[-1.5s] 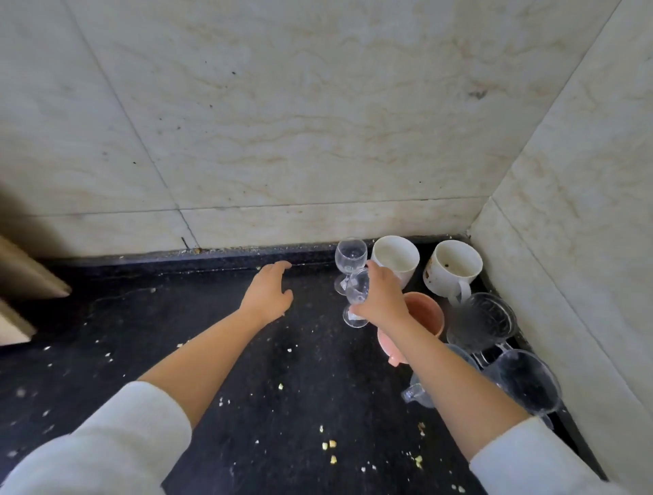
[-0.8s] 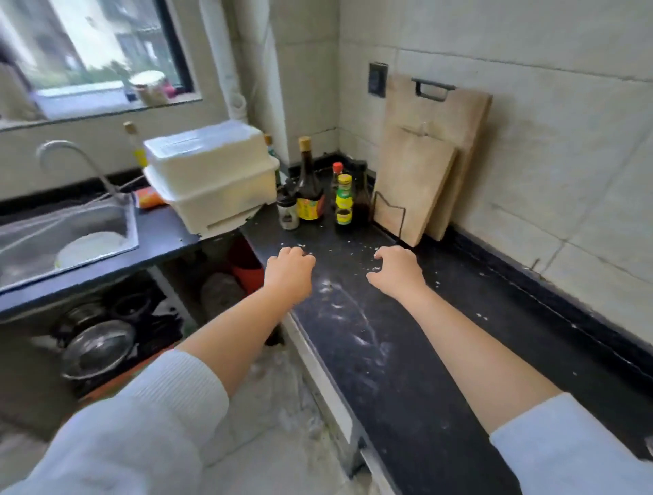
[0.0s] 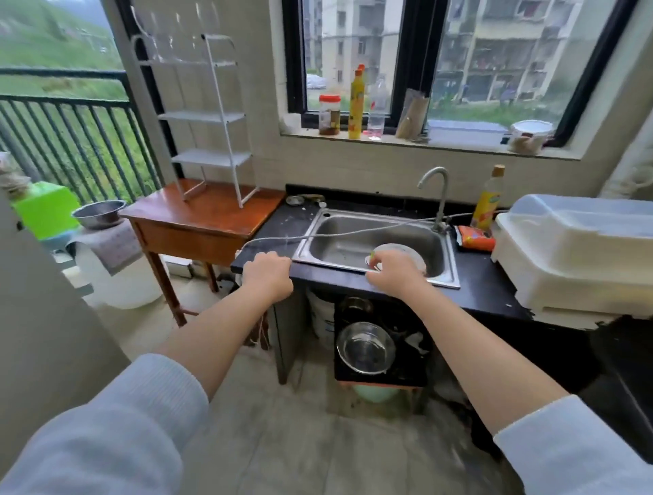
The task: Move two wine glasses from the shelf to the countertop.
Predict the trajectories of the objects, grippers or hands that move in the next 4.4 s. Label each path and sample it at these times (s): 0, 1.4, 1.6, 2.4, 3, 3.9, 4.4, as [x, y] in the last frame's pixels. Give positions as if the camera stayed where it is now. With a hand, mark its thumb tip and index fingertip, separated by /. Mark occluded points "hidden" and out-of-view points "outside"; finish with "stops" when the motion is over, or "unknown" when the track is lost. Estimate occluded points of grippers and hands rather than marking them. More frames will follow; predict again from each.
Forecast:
medium clear wine glass: [147, 29] [147, 29] [147, 29] [152, 35] [151, 52] [286, 171] outside
large clear wine glass: [208, 25] [208, 25] [208, 25] [205, 29] [161, 27] [263, 198] hidden
left hand: [283, 275]/[284, 265] [127, 75]/[129, 68] [131, 58]/[132, 52] [162, 52]/[158, 47] [167, 65]/[154, 59] [294, 216]/[267, 193] outside/[534, 481]
right hand: [369, 273]/[370, 265] [166, 59]/[175, 47] [171, 43]/[184, 39] [203, 37]/[197, 35] [159, 44]/[153, 35] [258, 220]/[231, 198] outside

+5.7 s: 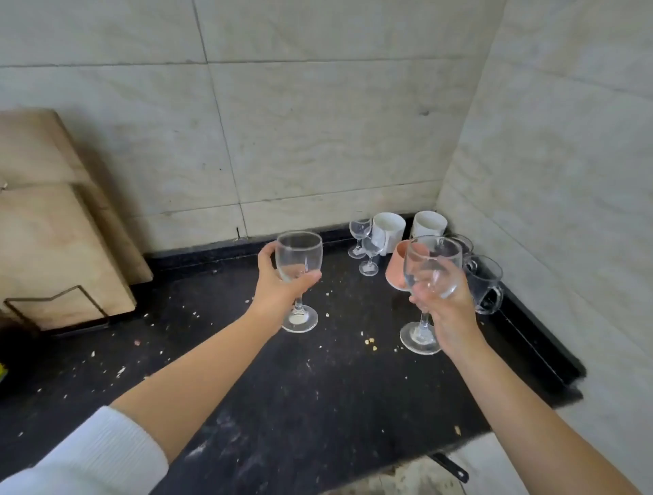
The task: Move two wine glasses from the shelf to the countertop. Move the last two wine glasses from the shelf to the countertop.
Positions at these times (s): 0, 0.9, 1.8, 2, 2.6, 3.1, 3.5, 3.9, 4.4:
medium clear wine glass: [299, 274] [373, 260] [375, 264] [378, 264] [378, 264] hidden hidden hidden hidden
large clear wine glass: [431, 284] [404, 276] [402, 279] [405, 276] [405, 276] hidden hidden hidden hidden
left hand: [315, 274]/[283, 245] [378, 263]/[376, 245] [375, 271]/[373, 241] [349, 255]/[345, 236] [75, 441]/[72, 431] unknown
right hand: [407, 291]/[424, 261] [393, 285]/[401, 253] [391, 282]/[414, 258] [399, 270]/[412, 246] [226, 342]/[209, 305] unknown

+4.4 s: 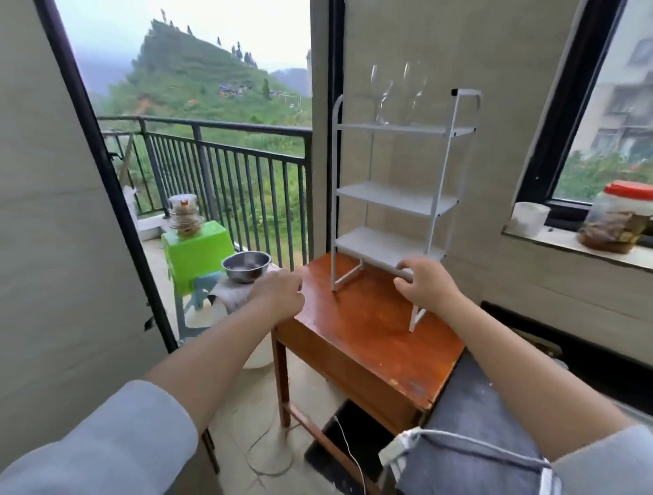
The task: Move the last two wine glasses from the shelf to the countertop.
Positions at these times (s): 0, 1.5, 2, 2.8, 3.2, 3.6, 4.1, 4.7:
small clear wine glass: [381, 92] [373, 90] [379, 92] [368, 77] [390, 118] outside hidden hidden
small clear wine glass: [413, 90] [413, 90] [403, 92] [423, 68] [407, 112] hidden hidden hidden
left hand: [297, 288]/[298, 283] [388, 108]/[384, 102] [391, 111]/[389, 107] [376, 99]/[370, 90] [403, 145]/[382, 130] outside unknown
right hand: [396, 277]/[397, 266] [407, 112]/[418, 114] [396, 119]/[397, 114] [417, 83]/[416, 84] [401, 134]/[402, 124] outside unknown

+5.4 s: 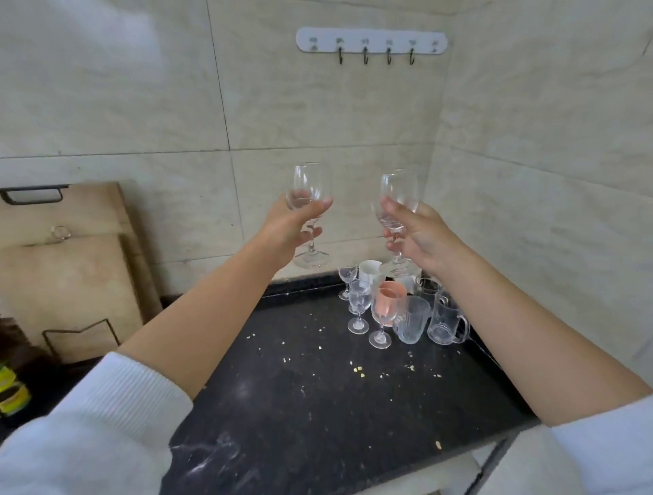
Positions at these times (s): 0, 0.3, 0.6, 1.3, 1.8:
small clear wine glass: [309, 207] [316, 243] [315, 266] [320, 281] [320, 279]
small clear wine glass: [399, 214] [369, 246] [349, 277] [331, 291] [334, 290]
left hand: [330, 204]/[316, 196] [329, 248]/[311, 224] [325, 265]/[313, 254] [323, 287]/[316, 274] [316, 283]/[316, 265]
right hand: [375, 200]/[384, 207] [353, 249]/[367, 231] [337, 284]/[347, 264] [326, 297]/[335, 279] [331, 297]/[342, 278]

